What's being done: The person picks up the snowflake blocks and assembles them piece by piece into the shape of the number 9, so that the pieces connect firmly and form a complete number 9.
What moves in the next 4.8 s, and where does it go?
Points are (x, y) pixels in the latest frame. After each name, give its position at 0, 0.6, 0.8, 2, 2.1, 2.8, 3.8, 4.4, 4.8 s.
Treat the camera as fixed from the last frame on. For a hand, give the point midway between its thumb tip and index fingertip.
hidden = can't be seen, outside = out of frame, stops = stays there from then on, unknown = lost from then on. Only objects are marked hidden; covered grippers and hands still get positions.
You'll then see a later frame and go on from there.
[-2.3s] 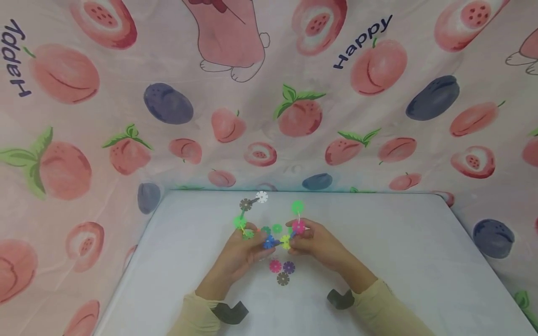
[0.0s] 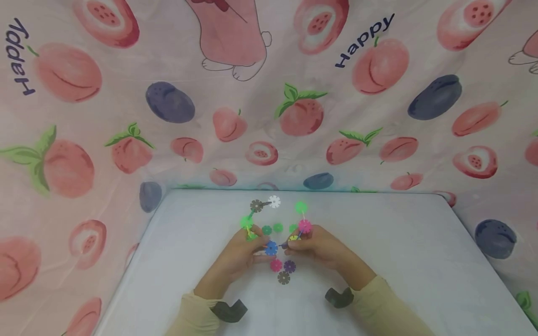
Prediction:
multicolored snowflake block assembly: (274, 227) (277, 232) (278, 233) (271, 226) (271, 226) (270, 227) (270, 230) (277, 238) (280, 241)
purple snowflake block: (290, 266) (290, 266) (290, 266) (290, 266) (290, 266) (290, 266) (306, 211) (299, 215) (297, 218)
left hand: (268, 237) (272, 249) (273, 249) (267, 243) (267, 243) (266, 243) (265, 240) (271, 245) (262, 226)
right hand: (289, 244) (287, 252) (286, 253) (296, 241) (296, 244) (289, 265) (306, 214) (297, 218) (297, 222)

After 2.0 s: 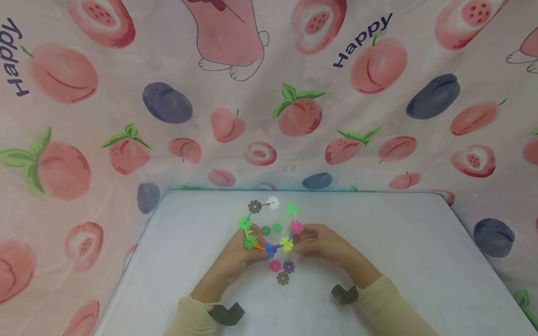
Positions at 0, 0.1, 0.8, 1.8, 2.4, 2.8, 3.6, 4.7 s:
multicolored snowflake block assembly: (270, 227) (270, 227) (269, 227) (269, 230) (276, 239) (279, 241) (278, 247) (280, 251)
purple snowflake block: (288, 266) (288, 266) (289, 266) (305, 212) (298, 216) (296, 219) (292, 224) (287, 226)
left hand: (266, 244) (266, 244) (265, 244) (264, 240) (270, 246) (261, 227) (263, 228) (268, 226)
right hand: (295, 241) (295, 244) (288, 265) (305, 214) (296, 218) (296, 222) (292, 227) (285, 228)

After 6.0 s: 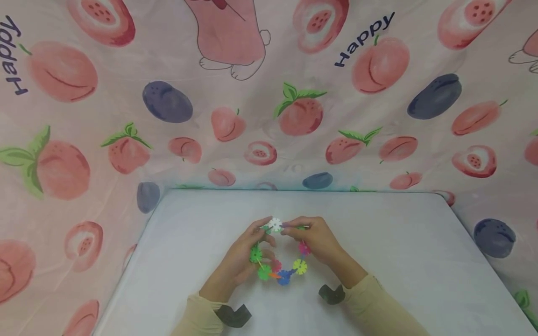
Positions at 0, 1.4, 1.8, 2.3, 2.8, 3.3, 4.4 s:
multicolored snowflake block assembly: (280, 252) (282, 251) (279, 250) (280, 253) (280, 252) (280, 253) (271, 236)
purple snowflake block: (286, 228) (285, 228) (283, 224) (284, 229) (283, 227) (282, 227) (269, 211)
left hand: (269, 224) (267, 224) (264, 223) (268, 226) (267, 226) (269, 226) (256, 215)
right hand: (284, 229) (301, 226) (296, 226) (295, 227) (294, 228) (293, 228) (287, 237)

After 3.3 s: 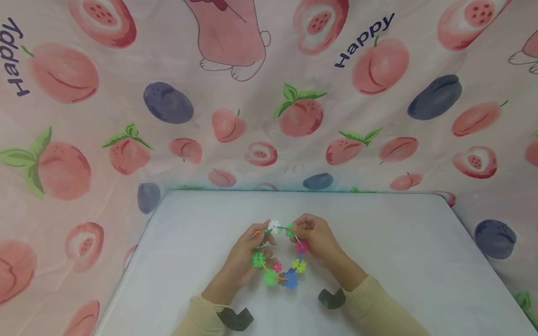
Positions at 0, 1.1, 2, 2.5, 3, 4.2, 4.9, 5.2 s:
multicolored snowflake block assembly: (281, 254) (271, 237) (271, 235) (273, 227) (273, 221) stops
purple snowflake block: (282, 228) (269, 211) (268, 210) (275, 204) (278, 197) (280, 195) (281, 195) (280, 199)
left hand: (269, 227) (257, 216) (258, 228) (263, 228) (270, 232) (269, 232) stops
right hand: (293, 228) (288, 238) (288, 233) (289, 230) (287, 230) (290, 231) (292, 234) (292, 237)

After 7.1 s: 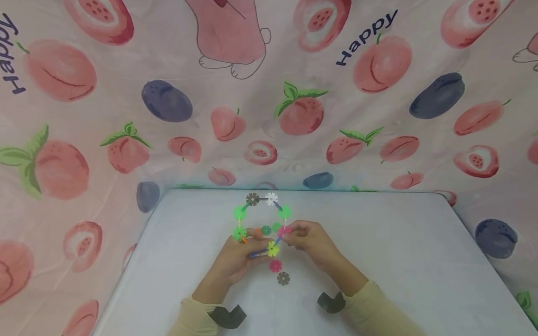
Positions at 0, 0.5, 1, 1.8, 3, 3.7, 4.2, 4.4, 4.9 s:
multicolored snowflake block assembly: (262, 225) (258, 223) (255, 222) (254, 219) (253, 216) (256, 221) (256, 221) (256, 221) (251, 219)
purple snowflake block: (279, 205) (275, 203) (272, 202) (270, 198) (265, 194) (271, 199) (270, 199) (270, 199) (264, 198)
white snowflake block: hidden hidden hidden (303, 233) (280, 227) (282, 233) (281, 233) (280, 233) (275, 230)
left hand: (266, 240) (263, 239) (260, 238) (258, 235) (261, 232) (262, 236) (260, 237) (260, 236) (256, 234)
right hand: (284, 235) (287, 229) (302, 228) (302, 236) (281, 233) (280, 231) (280, 231) (283, 230) (294, 224)

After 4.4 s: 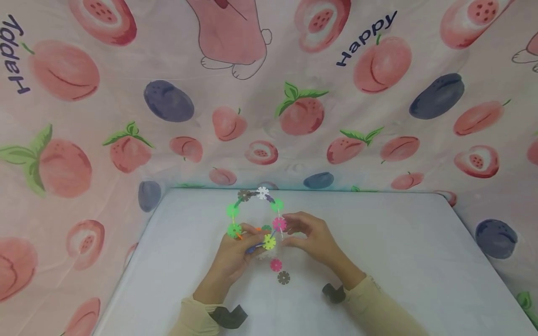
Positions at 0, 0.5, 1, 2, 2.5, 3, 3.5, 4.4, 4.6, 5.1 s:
purple snowflake block: (271, 199) (265, 197) (265, 198) (265, 198) (266, 197) (264, 195) (261, 192) (263, 190) (264, 190) (269, 193)
white snowflake block: (281, 232) (276, 230) (276, 230) (276, 231) (277, 229) (277, 228) (276, 225) (279, 222) (279, 221) (281, 227)
green snowflake block: (294, 228) (294, 228) (294, 227) (288, 236) (285, 239) (281, 240) (279, 236) (280, 232) (280, 232) (280, 238)
right hand: (283, 230) (294, 224) (295, 227) (290, 234) (288, 236) (286, 240) (285, 238) (285, 236) (284, 236) (282, 226)

